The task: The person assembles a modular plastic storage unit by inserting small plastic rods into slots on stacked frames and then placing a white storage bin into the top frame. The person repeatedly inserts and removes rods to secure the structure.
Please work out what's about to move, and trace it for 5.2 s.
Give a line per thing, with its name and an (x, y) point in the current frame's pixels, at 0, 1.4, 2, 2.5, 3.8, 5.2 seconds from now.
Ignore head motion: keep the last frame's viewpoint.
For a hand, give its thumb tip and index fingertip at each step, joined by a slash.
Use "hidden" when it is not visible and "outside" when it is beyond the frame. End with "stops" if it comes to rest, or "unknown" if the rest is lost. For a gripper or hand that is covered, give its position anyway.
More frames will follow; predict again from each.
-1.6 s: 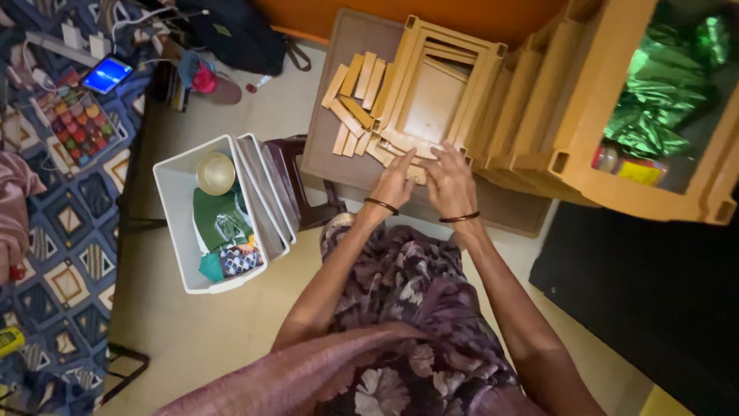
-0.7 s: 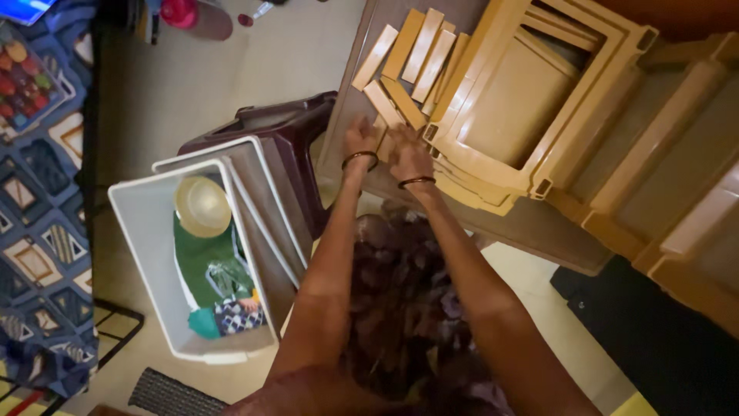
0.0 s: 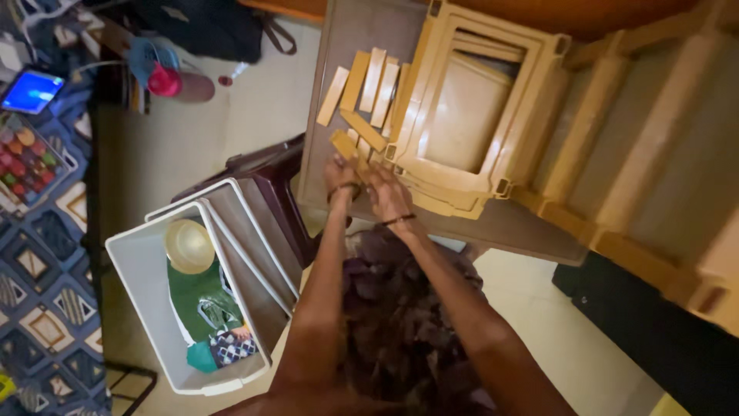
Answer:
small tan plastic rod: (349, 149) outside outside outside outside outside
left hand: (355, 156)/(349, 164) outside outside outside outside outside
right hand: (372, 188)/(367, 169) outside outside outside outside outside

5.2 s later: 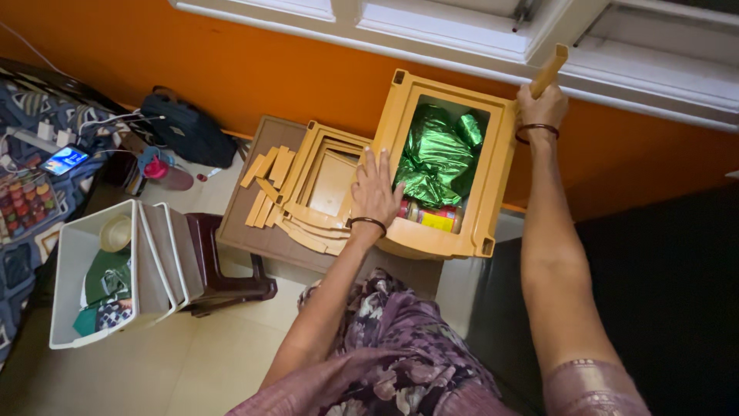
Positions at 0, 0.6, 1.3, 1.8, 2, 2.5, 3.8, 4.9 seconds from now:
small tan plastic rod: (545, 74) (541, 88) (534, 90) (534, 92) (527, 97) (520, 105) (525, 98) (528, 94)
right hand: (525, 84)/(534, 87) (512, 96)/(522, 90) (524, 93)/(537, 85) (538, 76)/(555, 64) (544, 54)/(545, 54) (531, 74)/(532, 73) (534, 91)/(571, 47) (396, 209)/(396, 205)

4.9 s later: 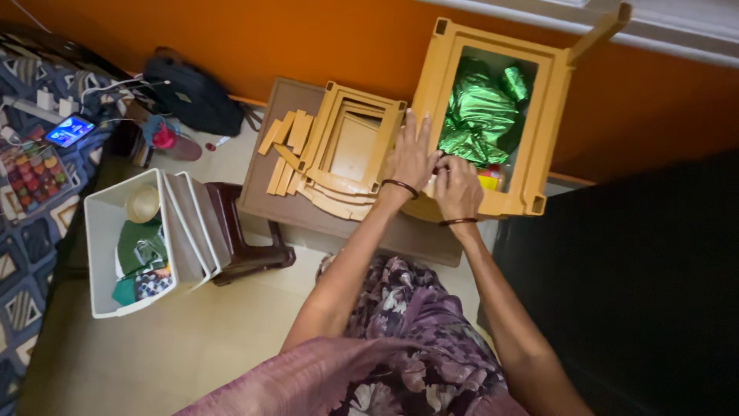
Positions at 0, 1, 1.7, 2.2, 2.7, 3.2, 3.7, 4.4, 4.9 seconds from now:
small tan plastic rod: (276, 176) (276, 176) (276, 176) (276, 176) (276, 176) (262, 174) (246, 170) (308, 163) (363, 117)
left hand: (439, 153)/(424, 113) (394, 157)/(390, 133) (289, 186)/(292, 179) (269, 181)/(257, 179) (265, 187)/(254, 182) (264, 179)/(253, 180) (248, 174)/(235, 178) (299, 164)/(293, 157) (350, 125)/(343, 112)
right hand: (442, 168)/(441, 164) (446, 155)/(445, 152) (438, 164)/(433, 160) (440, 163)/(436, 166) (436, 169)/(434, 170) (434, 161)/(431, 164) (428, 149)/(427, 148) (436, 149)/(433, 147) (440, 153)/(438, 151)

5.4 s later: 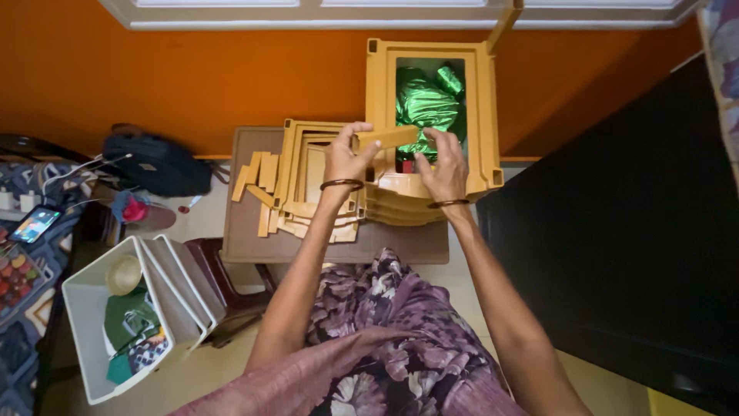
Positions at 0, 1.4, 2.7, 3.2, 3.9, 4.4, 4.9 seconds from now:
small tan plastic rod: (387, 138) (373, 16) (365, 19) (377, 9) (374, 8) (368, 15) (366, 20)
left hand: (376, 144)/(370, 129) (393, 148)/(364, 116) stops
right hand: (418, 156)/(427, 130) (368, 34)/(376, 12) (361, 41)/(364, 10) (366, 22)/(375, 1) (362, 15)/(375, 19) (353, 38)/(366, 18) (453, 93)/(461, 76)

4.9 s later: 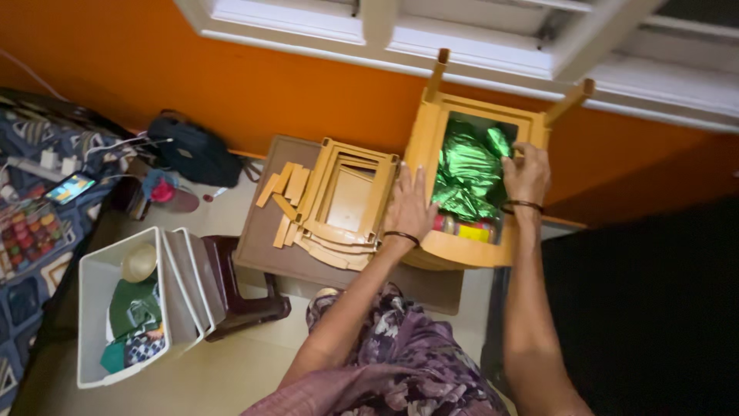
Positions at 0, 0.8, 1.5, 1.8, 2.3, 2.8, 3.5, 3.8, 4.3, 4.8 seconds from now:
small tan plastic rod: (568, 103) (568, 103) (568, 103) (568, 103) (568, 103) (568, 103) (568, 103) (568, 103) (558, 109) (555, 113)
left hand: (438, 203)/(416, 165) (456, 80)/(446, 44) (451, 59)/(447, 58) (446, 57)/(452, 50) (457, 70)/(453, 18) (434, 205)/(411, 166) stops
right hand: (505, 160)/(517, 146) (503, 205)/(537, 182) (512, 203)/(543, 180) (513, 204)/(544, 182) (512, 203)/(543, 180) (513, 204)/(542, 182) (534, 162)/(561, 139) (561, 129)/(579, 94) (570, 126)/(577, 82) (571, 131)/(580, 82)

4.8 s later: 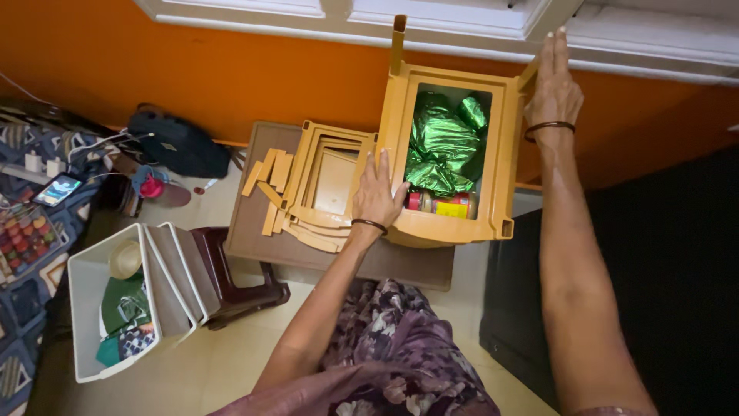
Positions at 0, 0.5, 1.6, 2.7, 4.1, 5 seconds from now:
small tan plastic rod: (270, 194) (270, 194) (270, 194) (265, 198) (333, 215) (440, 207)
left hand: (407, 184)/(382, 148) (398, 179)/(378, 149) (277, 239)/(277, 236) (275, 202)/(272, 214) (329, 226)/(323, 215) (417, 215)/(432, 183)
right hand: (549, 92)/(555, 37) (419, 167)/(429, 133) (381, 180)/(379, 168) (370, 175)/(374, 166) (377, 188)/(381, 173) (446, 231)/(451, 198)

